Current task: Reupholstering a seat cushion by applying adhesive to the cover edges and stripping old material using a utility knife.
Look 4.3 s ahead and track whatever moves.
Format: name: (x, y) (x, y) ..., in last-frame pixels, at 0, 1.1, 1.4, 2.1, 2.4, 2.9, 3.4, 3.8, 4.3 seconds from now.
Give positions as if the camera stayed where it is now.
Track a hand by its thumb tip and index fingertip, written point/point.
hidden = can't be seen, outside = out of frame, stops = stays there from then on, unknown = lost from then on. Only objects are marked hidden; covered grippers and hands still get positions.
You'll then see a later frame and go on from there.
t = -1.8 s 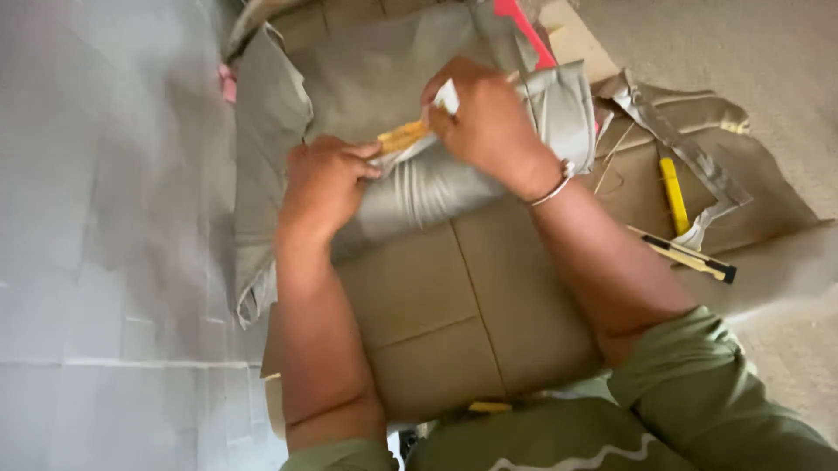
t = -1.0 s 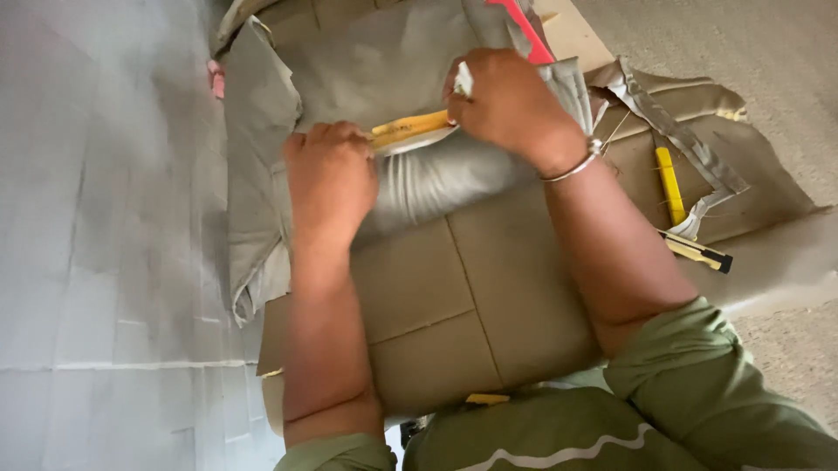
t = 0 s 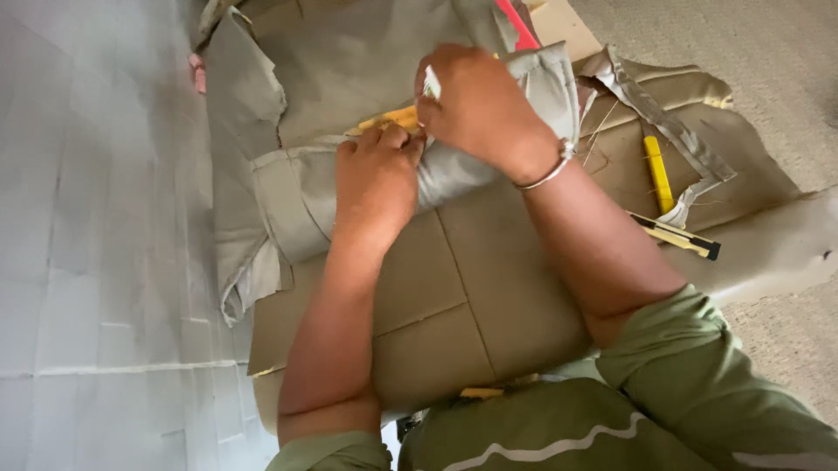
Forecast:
white glue tube with red nozzle: (429, 89) (412, 273) stops
left hand: (400, 165)/(418, 139) (374, 125)/(363, 110) (367, 122)/(362, 120) (362, 114)/(351, 121) (389, 112)/(387, 116) (424, 138)/(398, 101) (424, 138)/(397, 104) (374, 136)/(356, 111) (329, 137)/(314, 131)
right hand: (434, 103)/(425, 101) (394, 146)/(414, 153) (420, 96)/(435, 83) (421, 90)/(440, 85) (427, 84)/(444, 81) (461, 62)/(479, 55) (471, 70)/(463, 54) (394, 120)/(397, 92) (392, 128)/(396, 99)

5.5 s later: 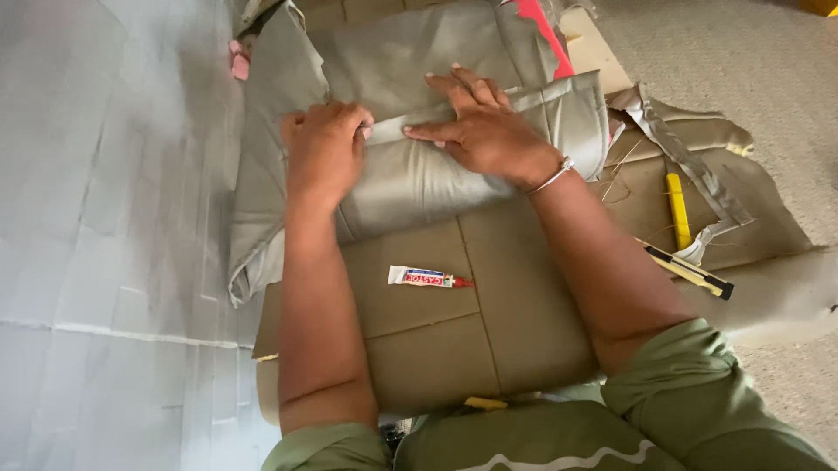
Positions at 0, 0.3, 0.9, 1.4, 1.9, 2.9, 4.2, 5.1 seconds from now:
white glue tube with red nozzle: (428, 277) (428, 277) (428, 277) (428, 277) (428, 277) (428, 277) (428, 277) (450, 157)
left hand: (354, 132)/(368, 132) (353, 142)/(349, 132) (312, 132)/(322, 126) (316, 141)/(314, 133) (388, 142)/(400, 126) (451, 150)/(432, 113) (388, 136)/(371, 106) (377, 160)/(418, 99)
right hand: (434, 143)/(407, 135) (431, 142)/(406, 135) (433, 141)/(407, 135) (437, 143)/(408, 131) (439, 140)/(413, 115) (487, 107)/(493, 110) (461, 116)/(469, 78) (449, 166)/(442, 178)

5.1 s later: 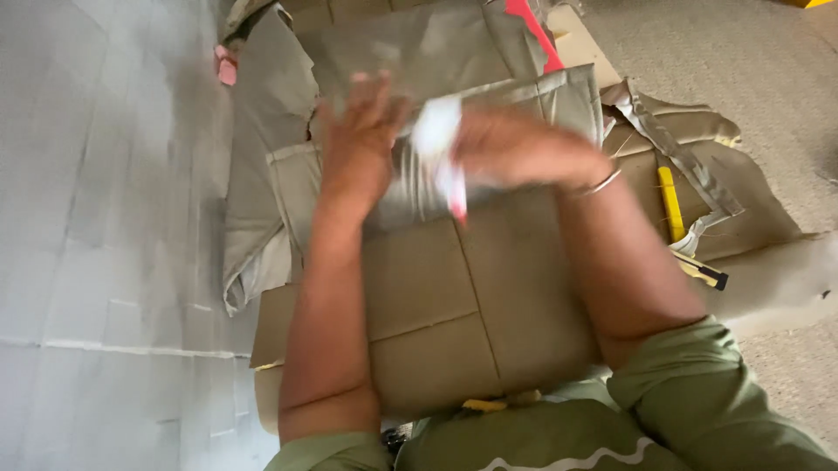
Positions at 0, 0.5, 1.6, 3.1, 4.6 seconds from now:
white glue tube with red nozzle: (445, 157) (504, 43) (497, 46) (480, 83) (437, 100)
left hand: (370, 161)/(410, 100) (420, 135)/(424, 129) (414, 134)/(421, 130) (441, 142)/(436, 135) (371, 153)/(388, 152)
right hand: (445, 166)/(439, 178) (497, 31)/(497, 34) (482, 53)/(478, 41) (482, 103)/(478, 101) (428, 115)/(431, 100)

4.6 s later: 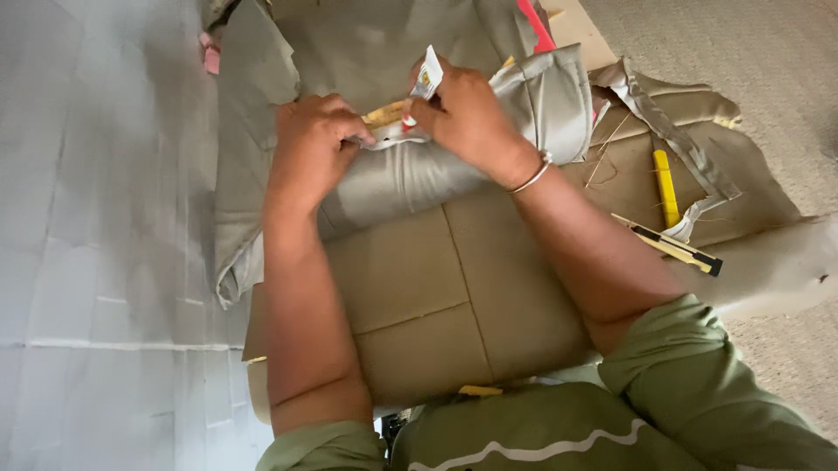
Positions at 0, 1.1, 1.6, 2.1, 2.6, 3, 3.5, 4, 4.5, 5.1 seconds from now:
white glue tube with red nozzle: (423, 88) (429, 80) (427, 78) (406, 96) (468, 62) (406, 94) (407, 89) (410, 88) (423, 81) (432, 75)
left hand: (357, 145)/(373, 144) (351, 150)/(370, 151) (352, 148)/(372, 155) (359, 152)/(374, 156) (391, 144)/(380, 139) (394, 146)/(372, 118) stops
right hand: (412, 105)/(415, 89) (426, 94)/(422, 76) (410, 91)/(413, 83) (395, 107)/(397, 89) (459, 76)/(453, 74) (392, 100)/(393, 85) (392, 98)/(393, 88) (403, 100)/(402, 88) (418, 92)/(418, 80) (425, 90)/(426, 81)

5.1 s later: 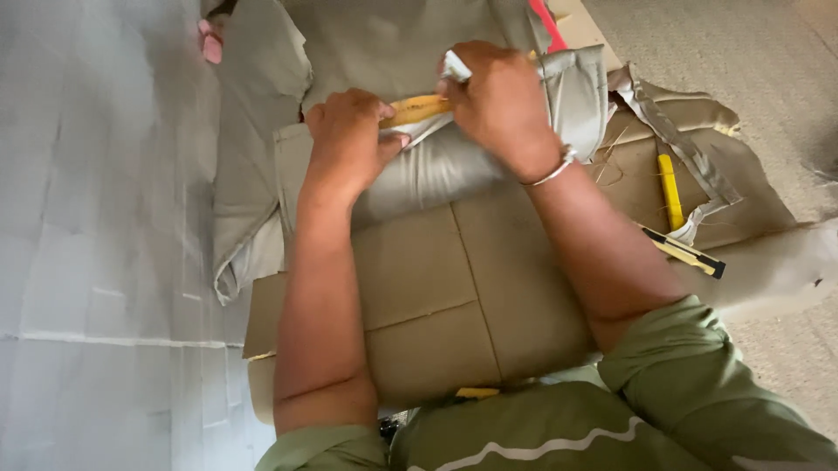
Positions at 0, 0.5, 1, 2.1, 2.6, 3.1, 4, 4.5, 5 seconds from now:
white glue tube with red nozzle: (453, 71) (457, 71) (435, 87) (400, 104) (400, 103) (428, 73) (423, 80) (451, 64) (471, 49)
left hand: (404, 143)/(390, 116) (405, 140)/(391, 116) (406, 145)/(391, 116) (407, 141)/(329, 71) (404, 147)/(330, 71) (409, 142)/(349, 77) (406, 139)/(390, 117) stops
right hand: (445, 86)/(447, 76) (446, 88)/(450, 76) (426, 98)/(423, 82) (389, 106)/(388, 93) (393, 106)/(388, 94) (415, 76)/(417, 67) (419, 95)/(420, 80) (452, 79)/(453, 78) (461, 61)/(464, 49)

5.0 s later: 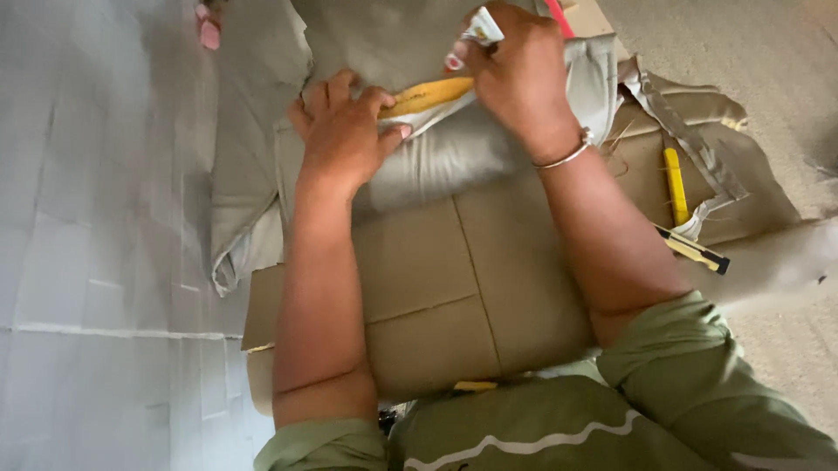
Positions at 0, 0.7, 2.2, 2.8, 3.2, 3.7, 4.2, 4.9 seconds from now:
white glue tube with red nozzle: (474, 37) (445, 66) (448, 67) (449, 215) (436, 255) stops
left hand: (407, 134)/(391, 106) (408, 133)/(391, 107) (408, 131)/(389, 106) (402, 129)/(380, 76) (404, 132)/(392, 73) (402, 114)/(389, 73) (447, 135)/(414, 93) (428, 125)/(414, 86)
right hand: (464, 49)/(467, 36) (443, 81)/(457, 76) (445, 81)/(455, 74) (436, 219)/(446, 218) (437, 182)/(449, 148) (455, 92)/(444, 58) (459, 81)/(454, 75) (432, 125)/(422, 89)

